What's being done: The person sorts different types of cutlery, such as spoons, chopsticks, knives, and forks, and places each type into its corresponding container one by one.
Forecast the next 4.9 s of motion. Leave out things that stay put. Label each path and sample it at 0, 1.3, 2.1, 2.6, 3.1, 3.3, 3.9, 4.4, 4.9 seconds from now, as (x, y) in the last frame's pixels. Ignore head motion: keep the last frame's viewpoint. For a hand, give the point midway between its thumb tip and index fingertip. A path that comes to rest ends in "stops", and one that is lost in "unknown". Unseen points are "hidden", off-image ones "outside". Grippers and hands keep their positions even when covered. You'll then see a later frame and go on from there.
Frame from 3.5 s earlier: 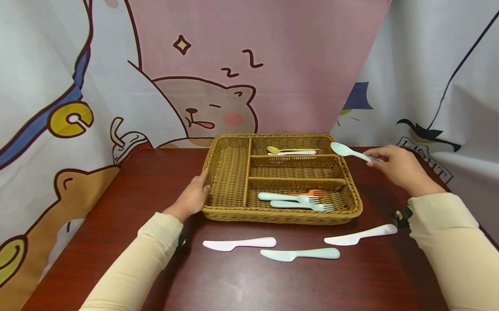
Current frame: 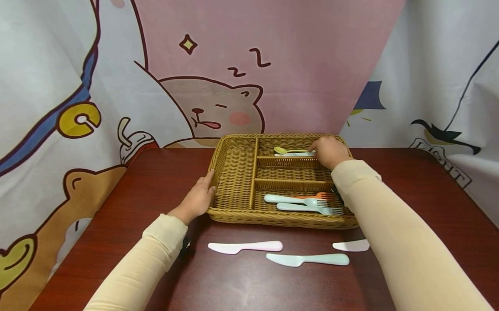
right hand: (318, 152) (323, 148) (329, 166) (326, 193) (315, 221) (312, 230) (308, 249) (310, 259) (313, 263)

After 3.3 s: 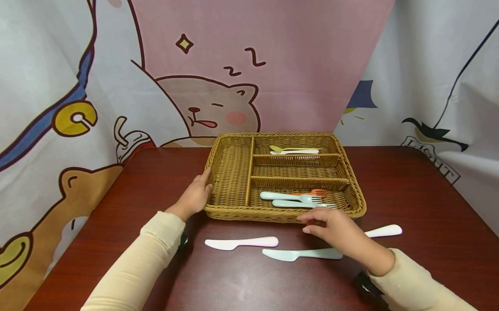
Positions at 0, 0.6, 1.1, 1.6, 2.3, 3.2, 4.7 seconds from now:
mint green plastic knife: (302, 253) (302, 253) (302, 253) (302, 254) (303, 257) (280, 233) (233, 167)
right hand: (306, 225) (303, 244) (305, 254) (307, 258) (309, 262) (287, 235) (238, 166)

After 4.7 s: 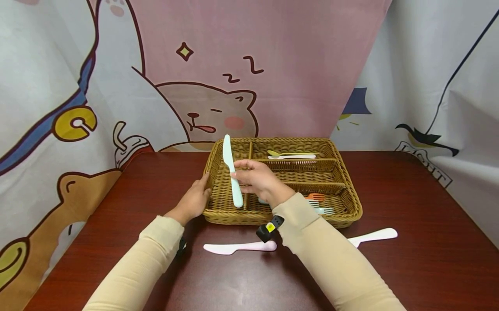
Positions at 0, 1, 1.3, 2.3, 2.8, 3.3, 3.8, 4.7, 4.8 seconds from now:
mint green plastic knife: (232, 171) (222, 173) (221, 175) (218, 181) (218, 183) (221, 187) stops
right hand: (237, 170) (226, 170) (225, 172) (224, 179) (224, 182) (224, 184) (222, 180) (215, 187) (214, 190)

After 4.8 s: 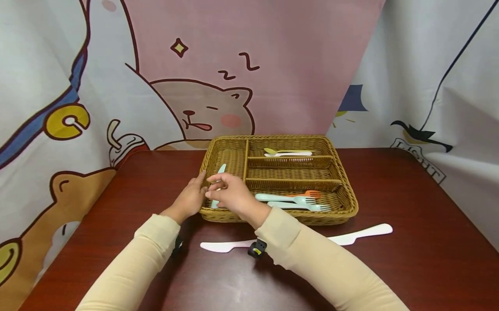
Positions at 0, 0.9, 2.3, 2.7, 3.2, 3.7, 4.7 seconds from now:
pale pink plastic knife: (236, 244) (236, 244) (236, 244) (236, 244) (238, 244) (236, 245) (219, 227)
right hand: (211, 188) (218, 225) (243, 242) (248, 242) (249, 244) (250, 249) (233, 232)

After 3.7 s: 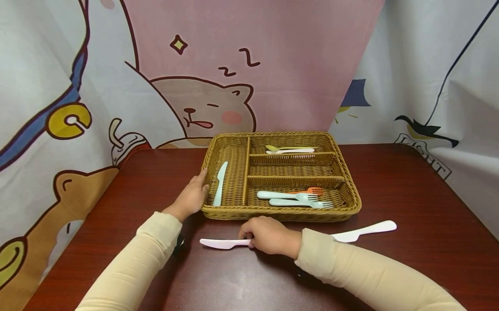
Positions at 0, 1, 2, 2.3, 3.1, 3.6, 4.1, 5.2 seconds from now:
pale pink plastic knife: (238, 243) (220, 225) (216, 180) (216, 176) (216, 172) (216, 174) (217, 177) (217, 183)
right hand: (251, 247) (234, 230) (221, 188) (221, 182) (220, 174) (220, 177) (221, 180) (221, 185)

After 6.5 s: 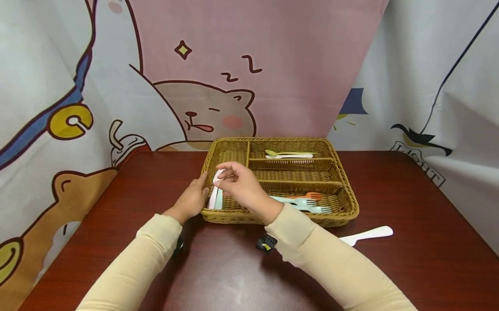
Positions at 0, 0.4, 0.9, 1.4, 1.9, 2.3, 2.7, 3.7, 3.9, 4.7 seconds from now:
right hand: (220, 176) (230, 187) (252, 204) (273, 220) (297, 224) (319, 225) (336, 229) (360, 239) (363, 238) (366, 236)

